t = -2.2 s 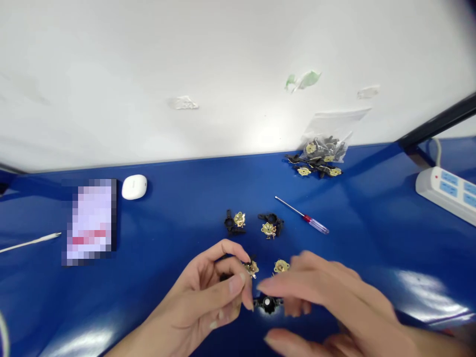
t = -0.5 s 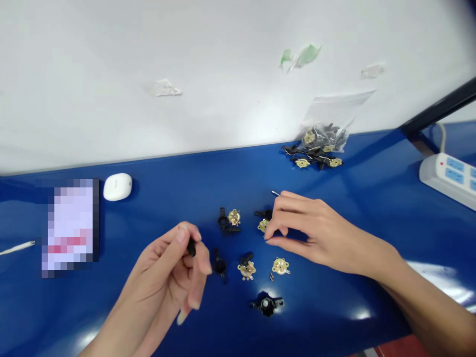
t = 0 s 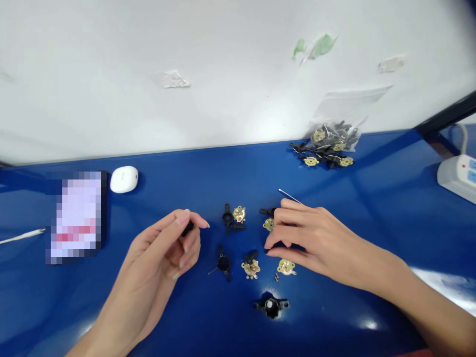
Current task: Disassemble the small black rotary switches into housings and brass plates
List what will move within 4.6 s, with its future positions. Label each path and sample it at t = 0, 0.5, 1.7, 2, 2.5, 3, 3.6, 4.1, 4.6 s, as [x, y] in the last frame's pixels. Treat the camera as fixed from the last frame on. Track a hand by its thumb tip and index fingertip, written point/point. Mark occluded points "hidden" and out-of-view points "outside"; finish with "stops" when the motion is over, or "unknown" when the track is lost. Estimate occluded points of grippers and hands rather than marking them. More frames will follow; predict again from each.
black switch rotor with lever: [187, 228] [166, 236] [191, 277] [179, 252] [181, 248] [195, 248] [180, 259] [176, 263] [179, 263]
tiny metal coil spring: hidden hidden hidden [208, 261] [207, 253] [213, 251] [206, 269] [204, 270] [238, 278]
left hand: [192, 212]/[203, 232] [209, 255]/[183, 262] [236, 299]/[214, 309] [209, 251]/[201, 275] [205, 245]/[202, 257] [220, 242]/[209, 257] [202, 254]/[197, 279] [210, 255]/[195, 284] [211, 252]/[207, 274]
right hand: [268, 251]/[272, 255] [272, 251]/[272, 252] [286, 222]/[283, 227] [290, 210]/[284, 211] [325, 278]/[342, 272] [343, 273]/[349, 287] [289, 226]/[286, 229] [307, 222]/[313, 239] [305, 220]/[309, 230]

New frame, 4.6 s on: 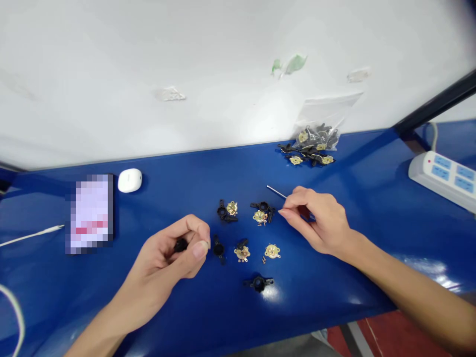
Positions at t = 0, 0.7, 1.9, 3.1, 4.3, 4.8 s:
black switch rotor with lever: [181, 245] [222, 253] [208, 254] [198, 237] [240, 261] [243, 258]
tiny metal coil spring: [225, 253] [261, 259] [267, 267] [267, 245] [260, 263] [256, 265]
left hand: [205, 236]/[203, 254] [265, 259]/[250, 271] [241, 255]/[234, 266] [202, 235]/[205, 252] [253, 268]/[247, 261] [256, 265]/[246, 258]
right hand: [283, 211]/[286, 218] [265, 266]/[266, 263] [277, 266]/[276, 268] [280, 246]/[276, 247] [271, 266]/[267, 269] [265, 267]/[265, 267]

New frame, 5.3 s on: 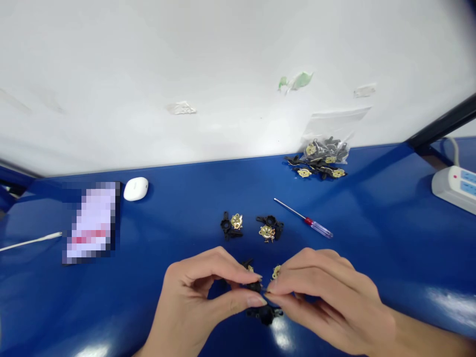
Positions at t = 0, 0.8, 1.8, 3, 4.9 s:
black switch rotor with lever: [254, 287] [261, 290] [262, 306] [261, 329] [278, 273]
left hand: [266, 298]/[259, 288] [267, 285]/[261, 276] [269, 311]/[264, 266] [268, 332]/[261, 248] unknown
right hand: [275, 294]/[273, 296] [281, 285]/[266, 283] [267, 327]/[255, 291] [269, 348]/[261, 320] [282, 284]/[277, 274]

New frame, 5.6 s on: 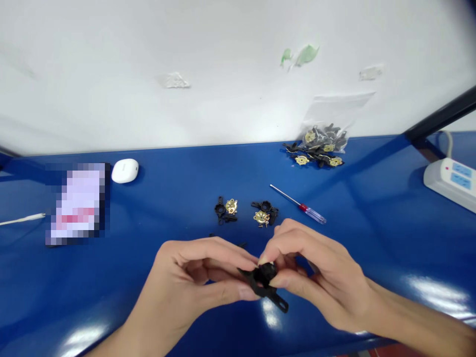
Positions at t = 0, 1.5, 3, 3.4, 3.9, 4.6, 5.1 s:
black switch housing with two tabs: [263, 287] [256, 271] [256, 276] [256, 270] [255, 263] [254, 262] [248, 257]
left hand: [262, 296]/[258, 273] [263, 285]/[250, 258] [261, 277]/[256, 251] [259, 267]/[259, 241] [256, 259]/[258, 236] [258, 258]/[259, 236] [254, 263]/[251, 225]
right hand: [269, 285]/[265, 272] [294, 286]/[261, 289] [270, 263]/[264, 283] [271, 272]/[256, 264] [275, 277]/[267, 294] [274, 271]/[257, 269] [276, 261]/[258, 250]

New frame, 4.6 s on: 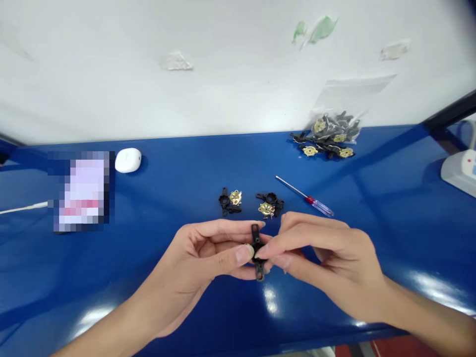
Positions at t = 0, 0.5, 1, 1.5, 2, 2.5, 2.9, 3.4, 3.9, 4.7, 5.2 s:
black switch housing with two tabs: [258, 253] [252, 248] [244, 247] [244, 250] [248, 248] [255, 248] [256, 246] [254, 247] [258, 255] stops
left hand: [262, 249]/[264, 227] [258, 254]/[255, 216] [252, 255]/[245, 221] [253, 254]/[249, 223] [254, 247]/[255, 216] [266, 263]/[262, 221] [262, 263]/[264, 228] [261, 261]/[267, 232] [270, 274]/[267, 238] [265, 270]/[270, 236] [265, 271]/[270, 238]
right hand: [278, 263]/[261, 260] [281, 252]/[262, 241] [281, 236]/[273, 238] [278, 257]/[273, 256] [278, 252]/[284, 251] [270, 252]/[270, 256] [261, 251]/[264, 260] [256, 268]/[267, 247] [259, 260]/[265, 255] [260, 267]/[273, 261] [258, 265]/[274, 261]

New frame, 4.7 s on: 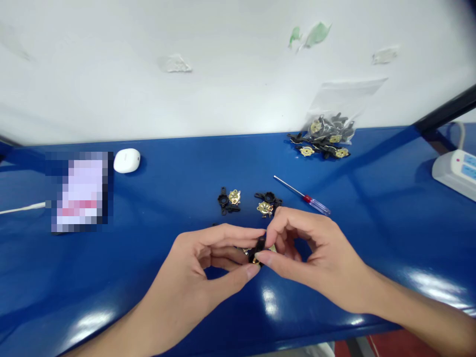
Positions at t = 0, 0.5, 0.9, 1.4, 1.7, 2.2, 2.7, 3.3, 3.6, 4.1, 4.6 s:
black switch housing with two tabs: [256, 252] [257, 250] [256, 251] [258, 252] [258, 253] [254, 249] [250, 240] stops
round brass plate: [277, 247] [277, 247] [277, 247] [277, 247] [277, 247] [277, 247] [275, 245] [277, 248] [281, 246] [283, 234] [282, 231]
small brass contact piece: [255, 261] [257, 261] [256, 258] [257, 263] [257, 262] [255, 253] [253, 248] [250, 242] stops
left hand: [265, 266]/[269, 233] [265, 268]/[269, 235] [261, 267]/[269, 232] [260, 270]/[270, 235] [262, 270]/[272, 239] [261, 262]/[274, 253] [254, 251]/[264, 243] [256, 254]/[266, 233] [255, 252]/[264, 228] [259, 254]/[254, 206] [261, 258]/[258, 220]
right hand: [259, 263]/[272, 258] [257, 262]/[274, 257] [258, 258]/[274, 256] [259, 259]/[273, 259] [261, 256]/[278, 258] [276, 245]/[287, 256] [272, 252]/[272, 253] [278, 258]/[276, 250] [281, 257]/[285, 248] [277, 240]/[280, 243] [278, 241]/[269, 239]

